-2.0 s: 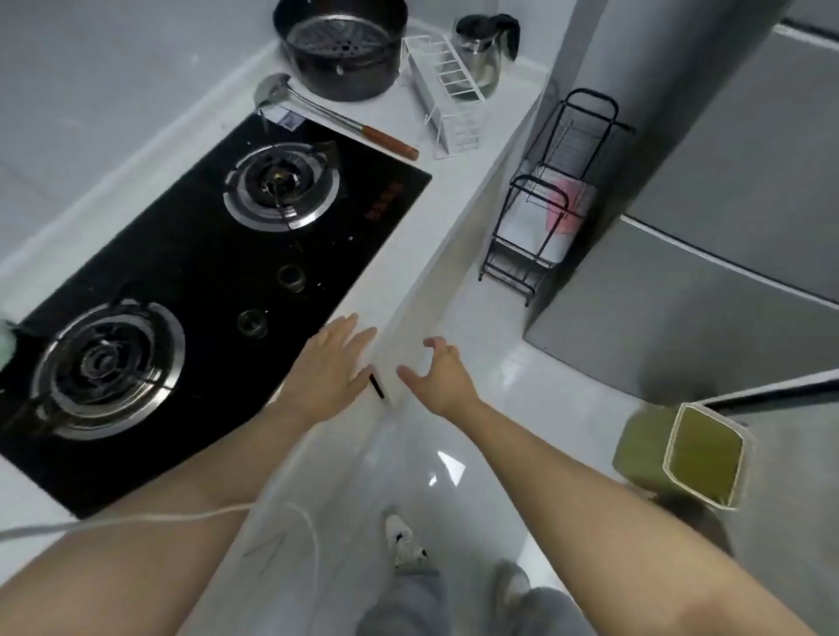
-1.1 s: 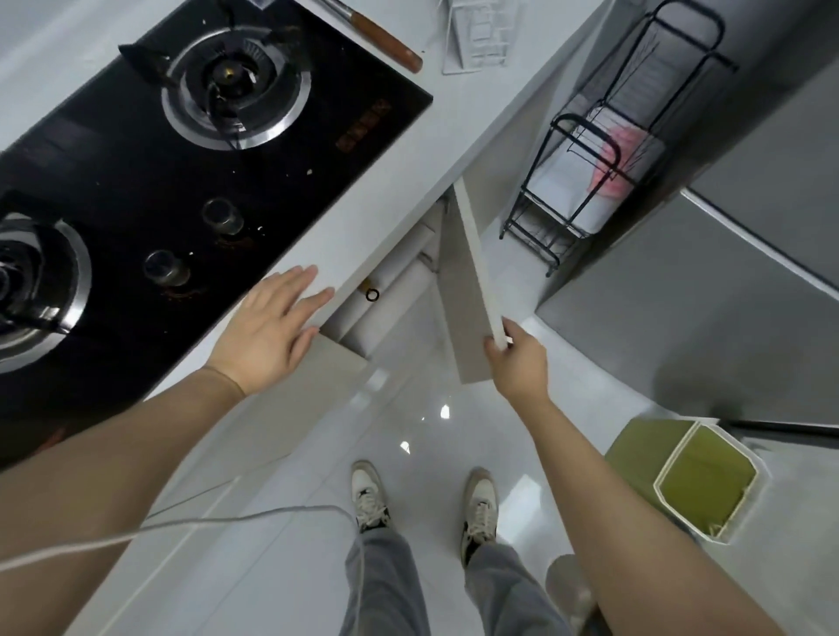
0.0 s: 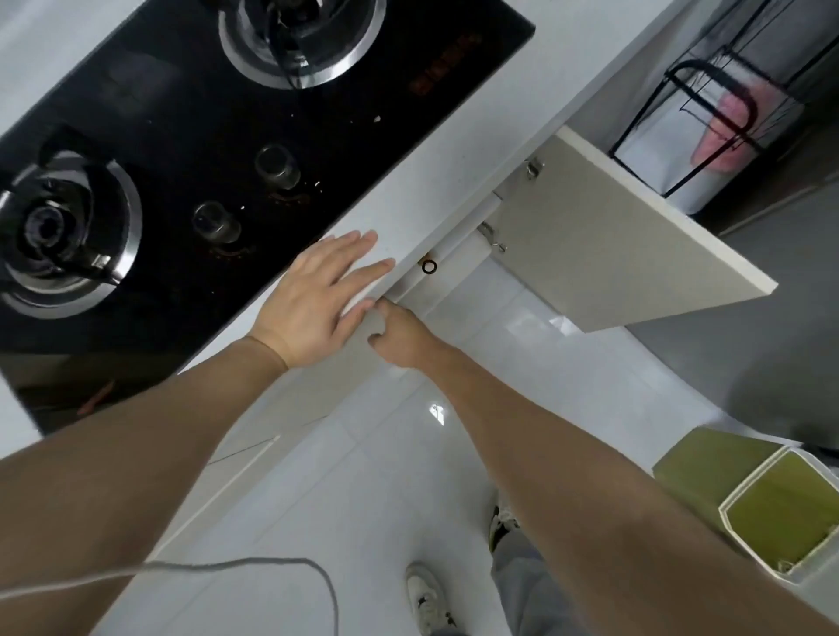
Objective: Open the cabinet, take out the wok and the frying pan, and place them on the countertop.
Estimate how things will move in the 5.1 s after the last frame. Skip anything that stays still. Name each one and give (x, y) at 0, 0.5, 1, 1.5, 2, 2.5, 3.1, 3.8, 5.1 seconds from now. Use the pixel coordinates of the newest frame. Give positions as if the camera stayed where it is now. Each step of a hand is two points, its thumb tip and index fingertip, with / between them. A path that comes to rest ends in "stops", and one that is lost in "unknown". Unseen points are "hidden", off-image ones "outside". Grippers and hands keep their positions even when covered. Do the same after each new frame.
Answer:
beige cabinet door: (328, 383) (352, 431) (306, 522) (284, 519) stops
large lidded wok with wooden handle: hidden (415, 265) (415, 265) (415, 265) (415, 265) (427, 276) (440, 289) (428, 245) (463, 339)
left hand: (368, 295)/(381, 258) (352, 329)/(353, 284) (281, 413)/(293, 344) (280, 420)/(297, 341) (367, 304)/(374, 264) (392, 273)/(396, 240) (392, 274)/(396, 238) (462, 310)/(458, 319) (544, 425)/(541, 432)
right hand: (374, 335)/(367, 302) (413, 485)/(427, 472) outside/(335, 634) (306, 603)/(331, 593) (421, 353)/(436, 370) (409, 261)/(409, 269) (463, 323)/(461, 336) (457, 319)/(462, 328) (530, 496)/(539, 502)

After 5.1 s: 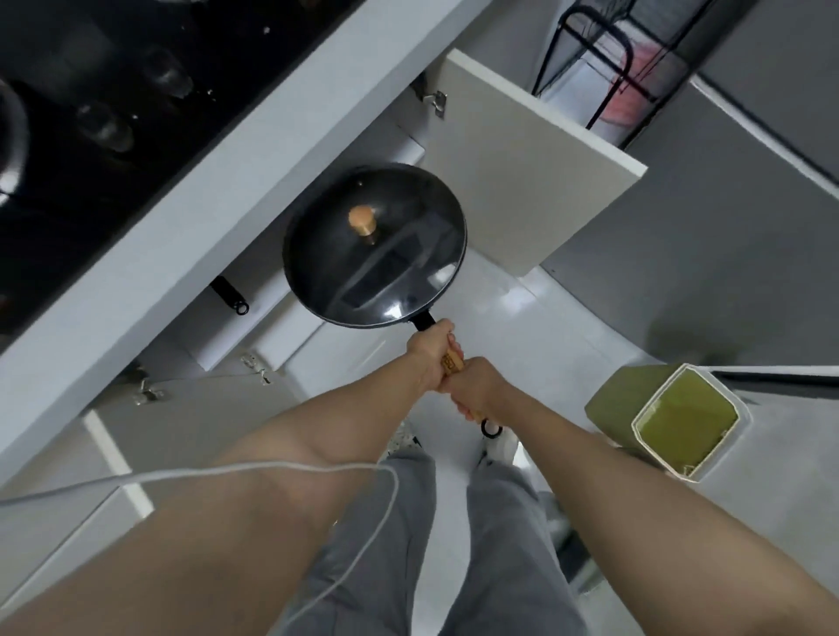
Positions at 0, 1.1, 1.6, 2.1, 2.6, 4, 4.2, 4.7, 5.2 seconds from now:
large lidded wok with wooden handle: (375, 249) outside outside outside outside outside stops
small black frying pan: (229, 295) (229, 295) (229, 295) (229, 295) (229, 295) (229, 295) (229, 295) (229, 295) (245, 310)
left hand: (458, 331)/(452, 335) outside outside outside outside outside outside (123, 336)/(123, 292) (133, 329)/(132, 291)
right hand: (443, 392)/(450, 393) outside outside outside outside outside (87, 546)/(114, 562) (239, 340)/(240, 354) (242, 321)/(239, 320)

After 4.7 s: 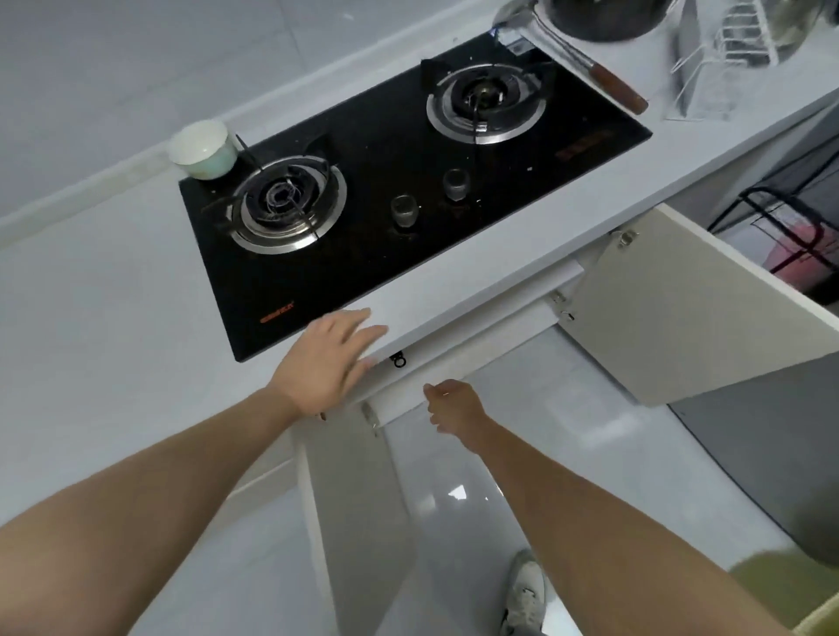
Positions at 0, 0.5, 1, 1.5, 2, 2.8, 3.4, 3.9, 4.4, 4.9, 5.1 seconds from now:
small black frying pan: (397, 358) (401, 364) (405, 379) (408, 403) (452, 370) (329, 395) (5, 369) outside outside (7, 375) (7, 375)
small glass lid with dark knob: hidden hidden hidden hidden (452, 363) (340, 363) (28, 355) outside outside (1, 370) (1, 370)
left hand: (372, 359)/(378, 325) (372, 355)/(381, 326) (372, 356)/(381, 326) (368, 354)/(377, 325) (368, 356)/(377, 327) (307, 480)/(324, 355) outside outside outside outside (62, 444)/(101, 396)
right hand: (426, 389)/(428, 401) (397, 373)/(398, 371) (401, 396)/(410, 404) (386, 385)/(392, 390) (462, 472)/(473, 482) outside (52, 556)/(93, 553) outside/(5, 530) outside/(17, 504) (44, 462)/(81, 478) (181, 479)/(198, 493)

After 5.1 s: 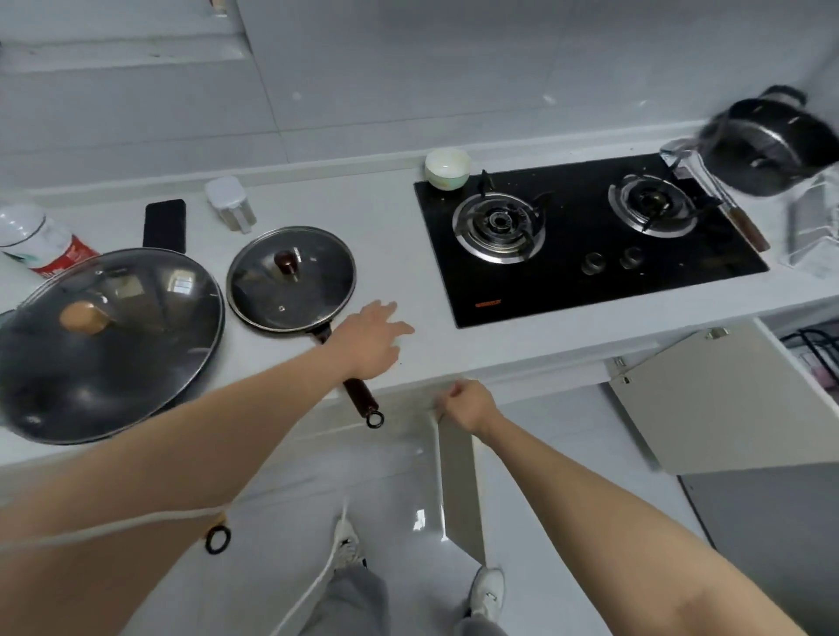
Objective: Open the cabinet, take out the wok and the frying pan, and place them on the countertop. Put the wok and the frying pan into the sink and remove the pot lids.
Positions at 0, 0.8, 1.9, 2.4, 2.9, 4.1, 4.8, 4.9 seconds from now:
beige cabinet door: (721, 400) (721, 400) (717, 405) (674, 409) (611, 373) hidden hidden hidden
beige cabinet door: (461, 485) (500, 449) (541, 389) (541, 389) (541, 389) hidden hidden hidden
large lidded wok with wooden handle: (107, 341) (107, 341) (107, 341) (107, 341) (107, 341) (107, 341) (130, 338) (133, 339)
left hand: (397, 344)/(413, 321) (521, 371)/(549, 347) (662, 334)/(693, 312) (666, 331)/(691, 315) (661, 328)/(684, 317) (221, 493)/(222, 505) (214, 469)/(227, 471) (218, 463)/(224, 470)
right hand: (435, 393)/(447, 406) (526, 454)/(526, 442) (781, 379)/(805, 377) (792, 409)/(796, 404) (680, 364)/(682, 359) (300, 428)/(314, 445) (167, 459)/(180, 466) (160, 462)/(172, 469)

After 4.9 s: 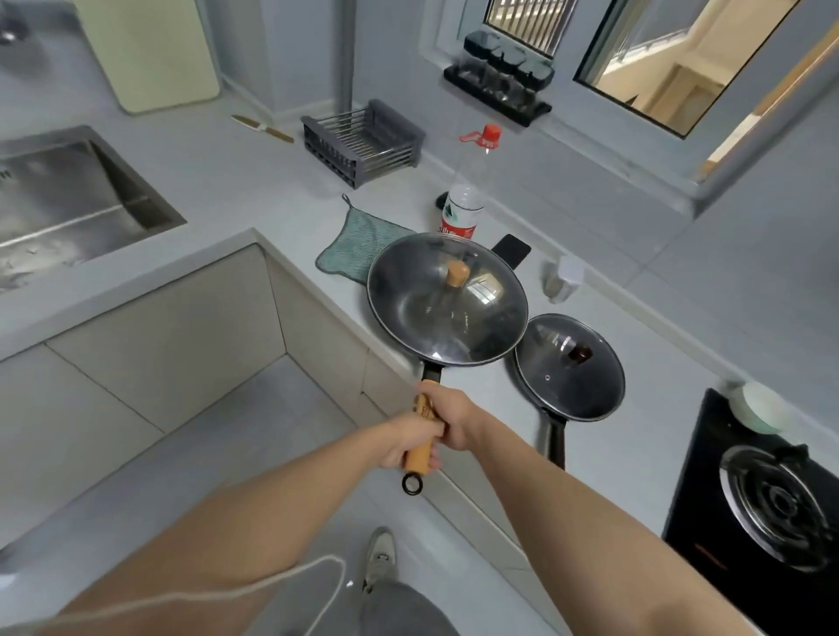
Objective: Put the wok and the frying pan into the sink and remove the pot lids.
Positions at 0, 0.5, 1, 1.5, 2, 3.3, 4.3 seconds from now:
large lidded wok with wooden handle: (447, 300) (451, 290) (423, 328) (155, 231) outside outside outside
left hand: (443, 432)/(440, 440) (426, 415)/(431, 410) (407, 462)/(412, 453) (179, 414)/(193, 394) outside outside outside
right hand: (414, 391)/(418, 404) (404, 341)/(415, 356) (383, 389)/(399, 401) (134, 328)/(147, 337) outside outside outside

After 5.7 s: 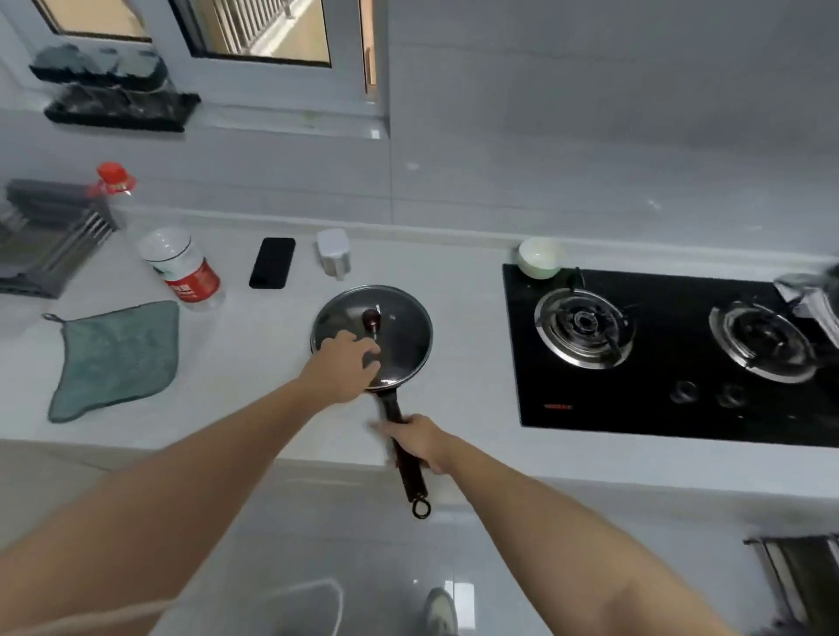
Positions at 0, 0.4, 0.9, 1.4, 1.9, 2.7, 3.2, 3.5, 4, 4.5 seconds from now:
small black frying pan: (372, 340) (377, 333) (280, 338) outside outside outside outside outside outside outside
small glass lid with dark knob: (372, 333) (376, 324) (273, 332) outside outside outside outside outside outside outside
left hand: (376, 363)/(374, 353) (379, 328)/(385, 304) (274, 320)/(282, 298) outside outside outside outside outside outside outside
right hand: (373, 426)/(392, 440) (393, 409)/(411, 420) (346, 414)/(365, 417) outside outside outside outside outside outside outside

